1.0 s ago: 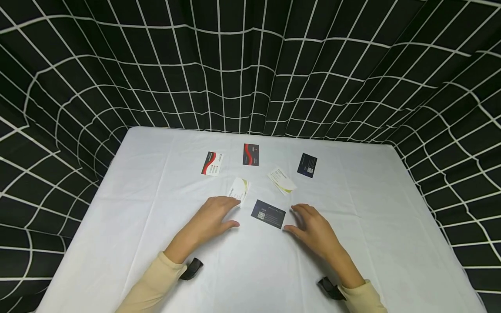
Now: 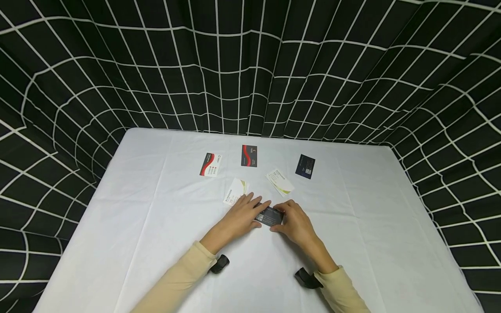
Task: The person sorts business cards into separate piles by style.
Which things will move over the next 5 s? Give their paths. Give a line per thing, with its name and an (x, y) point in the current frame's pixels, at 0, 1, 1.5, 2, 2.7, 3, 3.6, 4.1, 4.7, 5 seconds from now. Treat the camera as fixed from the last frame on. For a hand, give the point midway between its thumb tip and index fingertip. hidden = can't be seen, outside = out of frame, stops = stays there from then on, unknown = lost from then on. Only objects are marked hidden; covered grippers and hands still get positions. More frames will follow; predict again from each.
dark blue business card with QR code: (269, 217) (255, 216) (232, 217) (197, 219) (194, 221) stops
left hand: (271, 215) (255, 208) (229, 208) (195, 209) (188, 211) (187, 212) (185, 211) (200, 206) (280, 200) (295, 187)
right hand: (278, 219) (274, 214) (250, 212) (215, 214) (212, 214) (213, 215) (212, 217) (221, 212) (291, 171) (310, 161)

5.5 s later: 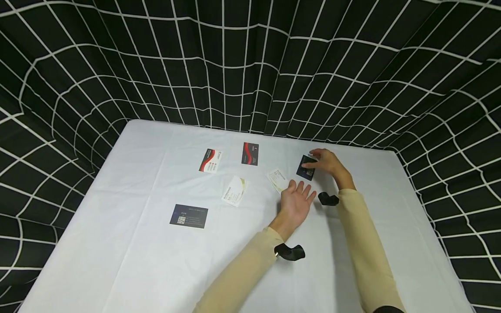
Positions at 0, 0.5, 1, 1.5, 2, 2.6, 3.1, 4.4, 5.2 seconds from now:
dark blue business card with QR code: (306, 168) (307, 169) (311, 173) (316, 177) (315, 182) (298, 187) (261, 193) (192, 213) (189, 212)
left hand: (298, 182) (299, 179) (299, 179) (303, 178) (306, 182) (292, 183) (255, 186) (182, 206) (180, 210)
right hand: (312, 159) (316, 163) (325, 165) (331, 169) (330, 175) (314, 181) (277, 188) (207, 210) (206, 211)

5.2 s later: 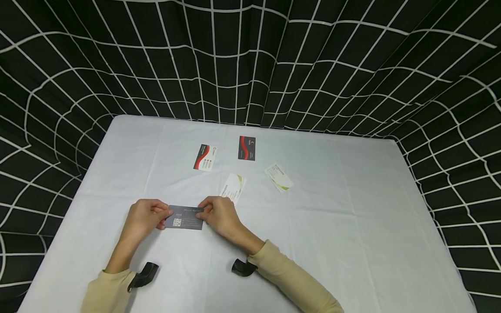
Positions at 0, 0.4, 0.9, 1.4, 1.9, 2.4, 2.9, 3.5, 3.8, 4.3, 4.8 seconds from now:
white business card with gold curve: (233, 186) (233, 186) (233, 186) (233, 186) (230, 185) (234, 191) (237, 191) (236, 213) (235, 216) stops
left hand: (175, 212) (176, 213) (176, 213) (186, 208) (228, 193) (237, 194) (234, 188) (231, 205) (229, 208) stops
right hand: (202, 213) (203, 213) (204, 216) (210, 211) (235, 185) (244, 185) (252, 187) (254, 210) (253, 214) stops

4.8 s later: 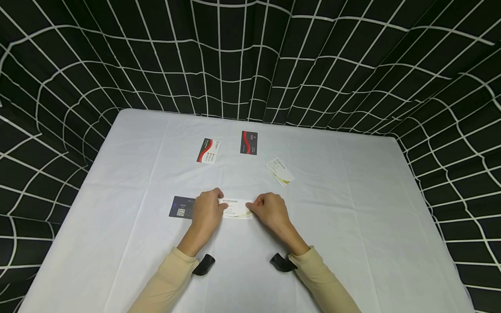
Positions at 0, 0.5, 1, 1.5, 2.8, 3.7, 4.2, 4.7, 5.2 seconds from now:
white business card with gold curve: (236, 209) (239, 209) (244, 218) (244, 218) (244, 218) (244, 218) (244, 218) hidden hidden
white business card with gold curve: (280, 171) (280, 171) (280, 171) (280, 171) (276, 175) (252, 193) (238, 203) (235, 205) (235, 208)
left hand: (230, 201) (229, 201) (239, 191) (262, 184) (271, 166) (243, 188) (229, 199) (226, 203) (226, 206)
right hand: (255, 209) (255, 208) (268, 199) (291, 182) (289, 177) (269, 188) (256, 200) stops

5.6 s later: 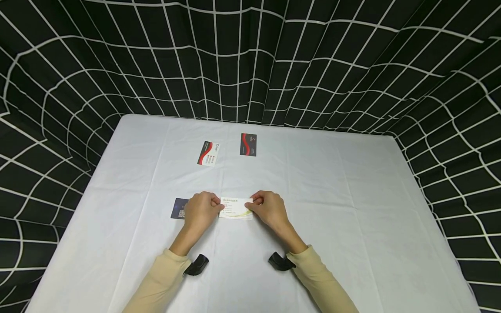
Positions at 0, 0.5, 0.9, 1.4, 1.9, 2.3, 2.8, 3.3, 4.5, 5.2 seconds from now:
white business card with gold curve: (236, 208) (237, 204) (235, 203) (236, 203) (236, 207) (236, 209) (228, 216) stops
dark gray business card with red wave: (248, 144) (248, 144) (248, 144) (248, 144) (248, 144) (248, 144) (248, 144) (246, 145) (243, 154) (251, 167)
left hand: (226, 207) (226, 207) (225, 207) (225, 207) (224, 206) (231, 197) (241, 179) (242, 162) (242, 159) (245, 168)
right hand: (254, 204) (254, 204) (253, 206) (253, 208) (254, 208) (255, 204) (260, 181) (252, 149) (251, 146) (264, 161)

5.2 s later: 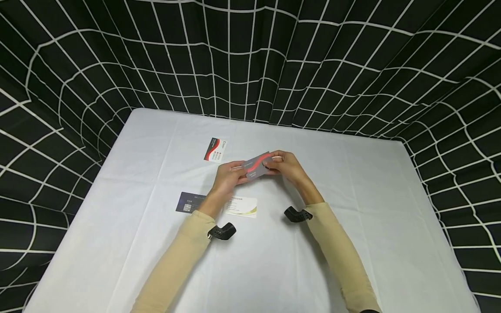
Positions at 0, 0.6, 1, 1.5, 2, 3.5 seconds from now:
dark gray business card with red wave: (258, 165) (266, 185) (271, 198) (278, 209) stops
left hand: (252, 167) (258, 180) (264, 190) (274, 200) stops
right hand: (271, 160) (283, 185) (289, 201) (297, 213) stops

